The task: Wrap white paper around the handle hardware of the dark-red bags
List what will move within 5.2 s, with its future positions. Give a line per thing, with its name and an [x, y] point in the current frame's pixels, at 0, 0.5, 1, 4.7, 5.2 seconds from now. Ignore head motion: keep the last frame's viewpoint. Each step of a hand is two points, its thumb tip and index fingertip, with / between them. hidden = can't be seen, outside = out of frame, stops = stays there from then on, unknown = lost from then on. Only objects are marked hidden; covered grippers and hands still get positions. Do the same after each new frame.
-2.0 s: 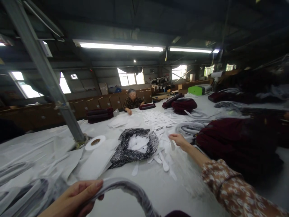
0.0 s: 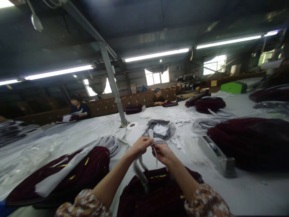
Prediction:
dark-red bag with wrapped handles: [156, 193] [163, 179] [163, 176] [172, 171] [167, 183]
white paper tie strip: [153, 142] [152, 142] [151, 136] [148, 125] [150, 131]
left hand: [155, 139]/[153, 145] [153, 137]/[152, 143] [153, 134]/[153, 138] [151, 126]/[148, 129] [152, 134]/[149, 135]

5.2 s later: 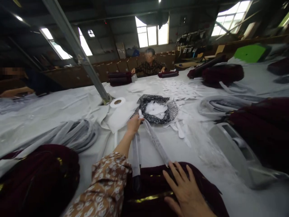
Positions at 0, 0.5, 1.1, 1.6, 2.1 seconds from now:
dark-red bag with wrapped handles: [165, 196] outside outside [141, 203] [169, 216]
left hand: [143, 119]/[140, 120] [127, 129]/[128, 130] outside outside outside
right hand: [170, 194]/[163, 173] [165, 188]/[161, 169] [170, 199]/[165, 175] unknown

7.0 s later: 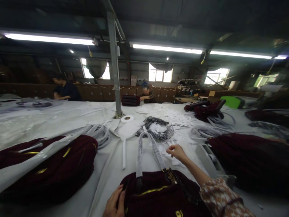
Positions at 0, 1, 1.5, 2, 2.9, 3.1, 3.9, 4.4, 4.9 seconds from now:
small white wrapping paper piece: [170, 150] [132, 170] [130, 172] [130, 173] [126, 180] [124, 183] [120, 184] [120, 185] [122, 183]
right hand: [168, 151]/[169, 152] [127, 172]/[133, 177] [126, 173]/[131, 178] [127, 173]/[131, 178] [124, 178]/[125, 186] [121, 185]/[122, 192] [118, 190]/[116, 190] [121, 186]/[118, 183] [121, 187]/[119, 189]

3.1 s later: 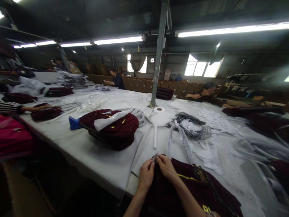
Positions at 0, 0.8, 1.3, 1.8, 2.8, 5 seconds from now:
right hand: [156, 157]/[155, 162] [154, 158]/[152, 158] [156, 157]/[153, 154] [156, 158]/[154, 159] [158, 161]/[157, 163] outside

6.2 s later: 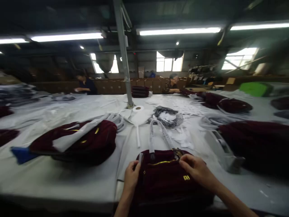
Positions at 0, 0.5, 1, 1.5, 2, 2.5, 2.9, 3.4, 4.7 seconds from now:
small white wrapping paper piece: [140, 159] [140, 157] [141, 157] [142, 156] [139, 158] [140, 159] [134, 158] [137, 160] [143, 157]
piece of clear tape: [179, 160] [138, 161] [139, 159] [141, 158] hidden hidden hidden hidden hidden
right hand: [182, 162]/[181, 164] [140, 161]/[141, 164] [140, 160]/[142, 164] [140, 159]/[143, 165] [142, 161]/[141, 164] [143, 162]/[141, 165] [145, 155]/[142, 152] [139, 161]/[137, 161] [142, 157]/[144, 159]

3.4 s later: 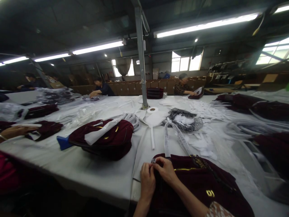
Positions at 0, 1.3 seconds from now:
small white wrapping paper piece: [153, 162] [159, 160]
left hand: [152, 166]/[154, 169] [157, 174]/[162, 166]
right hand: [155, 164]/[154, 164] [158, 160]/[160, 163]

